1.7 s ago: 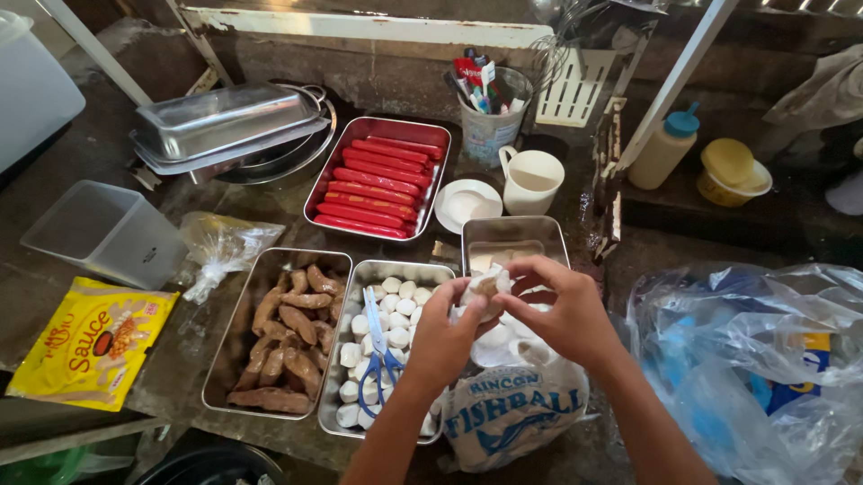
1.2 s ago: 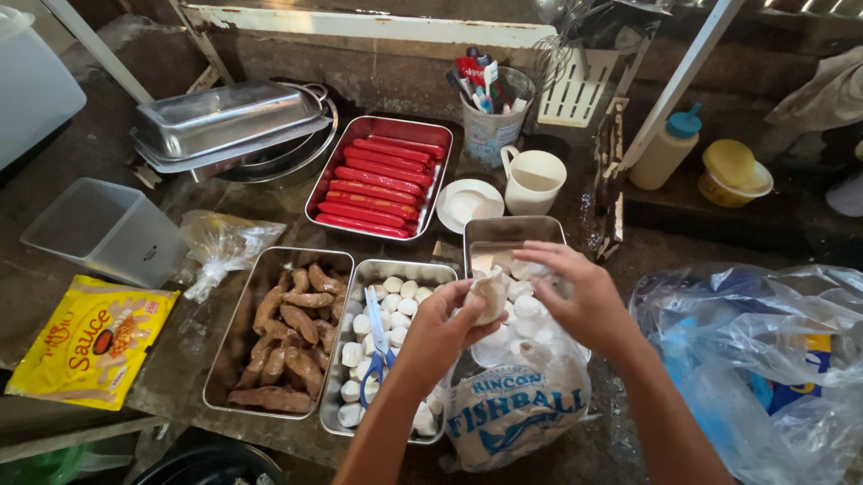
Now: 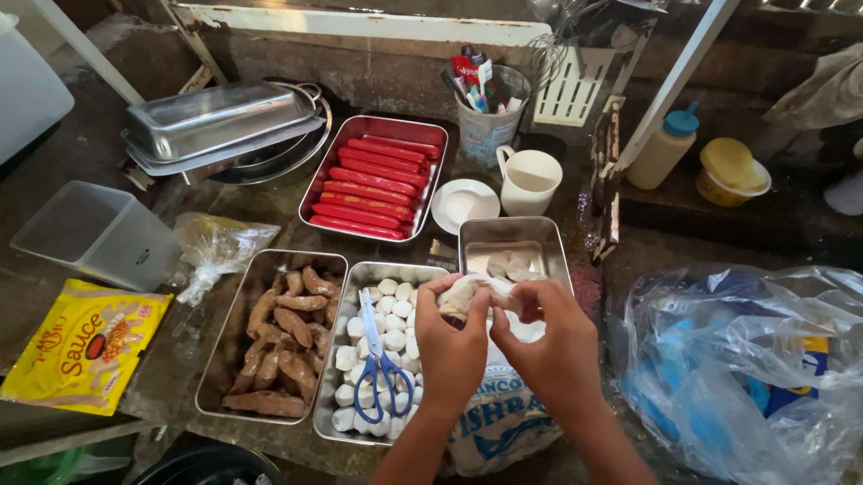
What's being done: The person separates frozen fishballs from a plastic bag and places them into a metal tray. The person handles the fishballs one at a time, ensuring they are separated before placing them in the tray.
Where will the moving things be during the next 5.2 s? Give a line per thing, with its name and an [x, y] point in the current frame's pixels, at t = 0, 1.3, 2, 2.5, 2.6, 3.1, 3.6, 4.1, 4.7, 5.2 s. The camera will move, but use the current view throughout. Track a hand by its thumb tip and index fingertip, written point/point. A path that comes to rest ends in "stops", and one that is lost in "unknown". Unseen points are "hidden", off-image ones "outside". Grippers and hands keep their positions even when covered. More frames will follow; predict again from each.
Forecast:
clump of frozen fishballs: [472, 295] [500, 300] [504, 311] [498, 304] [498, 303] [495, 298] [477, 307] [439, 309] [473, 288] [475, 273]
left hand: [484, 292]/[461, 277] [495, 300]/[496, 290] [496, 303]/[505, 298] [494, 300]/[498, 299] [495, 299]/[498, 296] [492, 296]/[499, 293] [492, 298]/[500, 296] [456, 318]/[435, 274] [489, 310]/[476, 274] [480, 289]/[487, 250]
right hand: [497, 310]/[517, 294] [528, 313]/[518, 280] [539, 311]/[522, 292] [519, 309]/[514, 284] [515, 307]/[509, 280] [515, 289]/[511, 268] [507, 297]/[505, 277] [542, 271]/[530, 248] [505, 306]/[490, 269] [542, 270]/[525, 259]

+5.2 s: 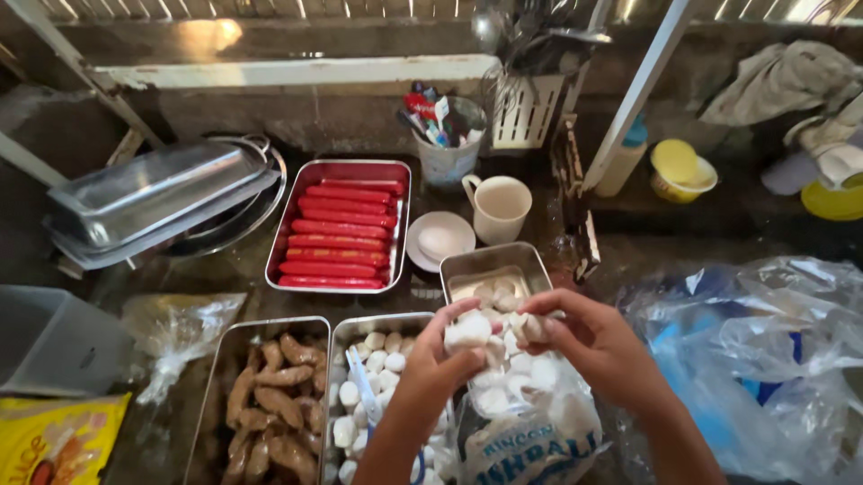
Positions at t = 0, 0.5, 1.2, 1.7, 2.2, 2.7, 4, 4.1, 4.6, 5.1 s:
clump of frozen fishballs: [472, 333] [497, 324] [492, 338] [502, 327] [502, 325] [499, 322] [554, 301] [555, 301] [503, 315] [512, 331]
left hand: [481, 352]/[479, 304] [489, 320]/[497, 323] [501, 359]/[459, 277] [500, 350]/[479, 306] [518, 365]/[493, 319] [495, 312]/[490, 315] [508, 349]/[505, 293] [504, 363]/[508, 314] [512, 371]/[497, 296] [502, 356]/[508, 326]
right hand: [540, 321]/[520, 310] [541, 320]/[529, 308] [517, 322]/[501, 312] [512, 340]/[513, 334] [529, 328]/[522, 308] [527, 337]/[521, 315] [573, 305]/[572, 285] [573, 303]/[574, 285] [526, 331]/[513, 304] [543, 319]/[532, 322]

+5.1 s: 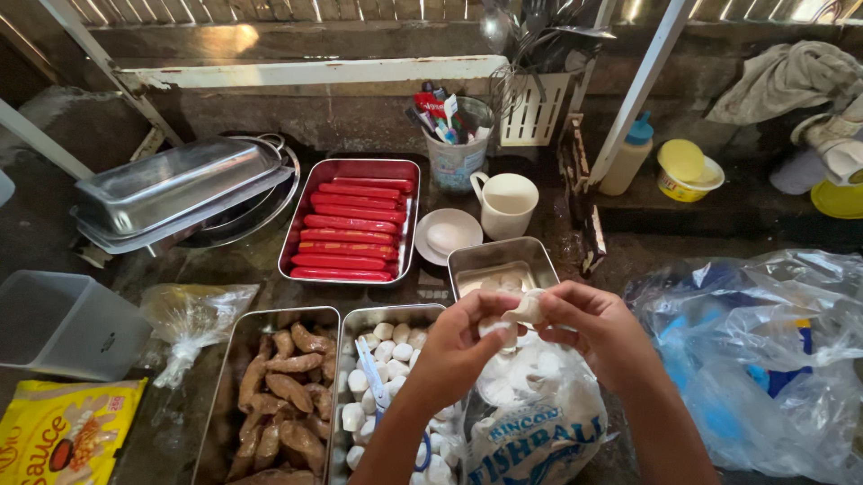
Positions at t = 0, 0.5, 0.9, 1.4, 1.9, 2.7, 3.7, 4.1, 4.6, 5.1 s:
printed plastic fishball bag: [538, 431] [538, 431] [538, 431] [538, 431] [538, 431] [538, 431] [577, 451] [571, 471] [545, 464] [566, 464]
clump of frozen fishballs: [520, 310] [530, 310] [521, 296] [511, 309] [503, 308] [495, 291] hidden hidden hidden hidden
left hand: [511, 331]/[517, 303] [518, 324]/[517, 308] [517, 323]/[518, 306] [504, 315]/[517, 278] [517, 316]/[483, 270] [498, 298]/[480, 271] outside outside outside/[513, 406] outside/[501, 391]
right hand: [551, 299]/[540, 303] [555, 298]/[544, 303] [541, 295]/[531, 280] [528, 321]/[527, 296] [525, 304]/[518, 289] [543, 312]/[540, 289] [559, 360]/[568, 346] [562, 428]/[560, 420] outside/[544, 420] [539, 482]/[517, 445]

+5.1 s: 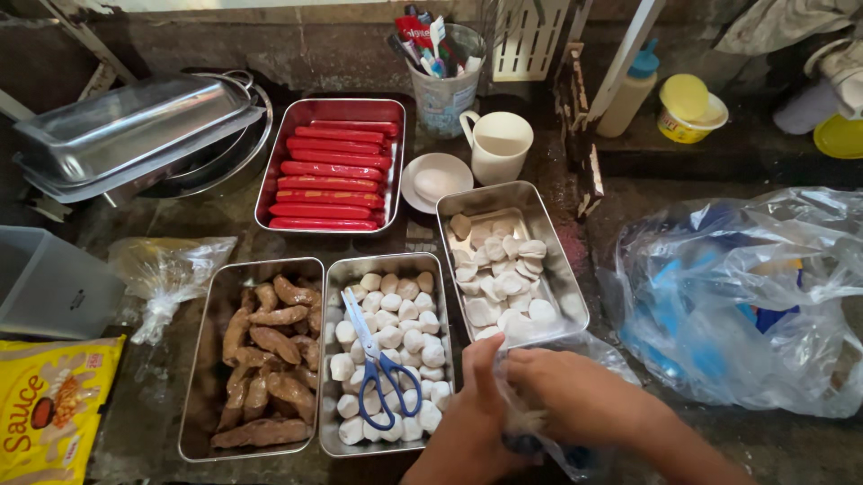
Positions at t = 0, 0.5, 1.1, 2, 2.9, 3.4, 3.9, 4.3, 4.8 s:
printed plastic fishball bag: [556, 404] [561, 395] [567, 403] [567, 389] [546, 391] stops
clump of frozen fishballs: hidden hidden hidden [515, 347] [502, 241] [501, 248] [481, 253] [455, 290] [496, 262]
left hand: [541, 459]/[492, 336] [541, 449]/[490, 325] [537, 435]/[498, 320] [540, 436]/[488, 315] [509, 260]/[469, 222] [475, 237]/[480, 233] [457, 263]/[458, 247] [456, 279]/[465, 278] [488, 256]/[498, 255]
right hand: [529, 422]/[507, 388] [548, 427]/[505, 388] [545, 391]/[485, 362] [531, 389]/[498, 352] [501, 261]/[510, 215] [508, 242]/[516, 226] [523, 252]/[516, 228] [532, 243]/[521, 225] [515, 265]/[504, 244]

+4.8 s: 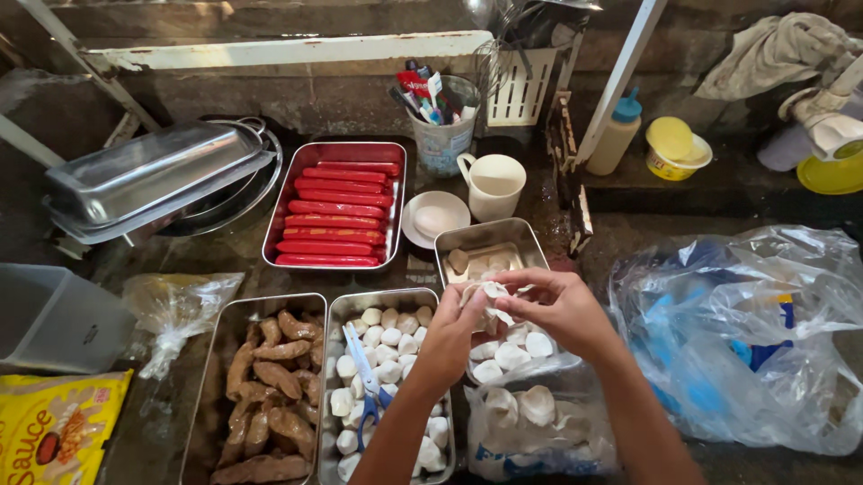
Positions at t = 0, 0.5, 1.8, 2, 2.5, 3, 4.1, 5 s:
clump of frozen fishballs: [487, 299] [495, 282] [492, 274] [487, 270] [510, 278] [500, 280] [499, 269] [503, 266]
left hand: [479, 293]/[489, 292] [473, 286]/[491, 283] [480, 274]/[499, 264] [474, 270]/[485, 266] [504, 288]/[505, 267] [482, 264]/[488, 255] [507, 286]/[501, 256] [502, 275]/[499, 271]
right hand: [504, 302]/[494, 282] [521, 276]/[511, 259] [521, 272]/[506, 259] [519, 277]/[506, 256] [517, 278]/[511, 267] [521, 283]/[518, 268] [516, 268]/[506, 264] [522, 264]/[506, 262]

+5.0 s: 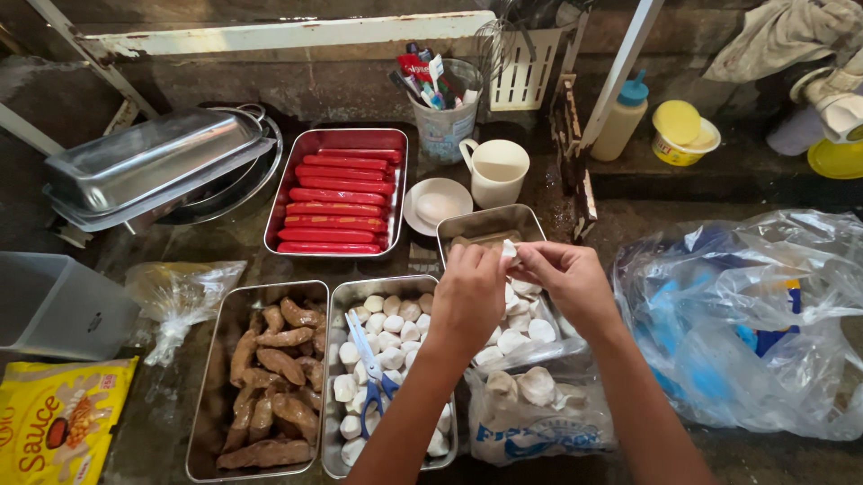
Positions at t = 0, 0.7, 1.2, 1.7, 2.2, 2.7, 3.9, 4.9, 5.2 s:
printed plastic fishball bag: [539, 414] [539, 414] [539, 414] [539, 414] [539, 414] [539, 414] [559, 434] [532, 410] [531, 408]
clump of frozen fishballs: [507, 253] [474, 269] [497, 257] [509, 248] [513, 250] [533, 242] hidden hidden hidden
left hand: [505, 262]/[503, 258] [485, 282]/[485, 238] [482, 254]/[495, 250] [486, 266]/[488, 241] [504, 255]/[506, 242] [472, 281]/[457, 229] [510, 462]/[522, 376] [490, 402]/[505, 344] [488, 405]/[494, 344]
right hand: [526, 251]/[510, 249] [524, 253]/[523, 228] [501, 273]/[501, 247] [519, 256]/[518, 239] [525, 251]/[526, 244] [528, 249]/[527, 236] [563, 375]/[571, 360] [514, 373]/[499, 360] [486, 397]/[472, 375]

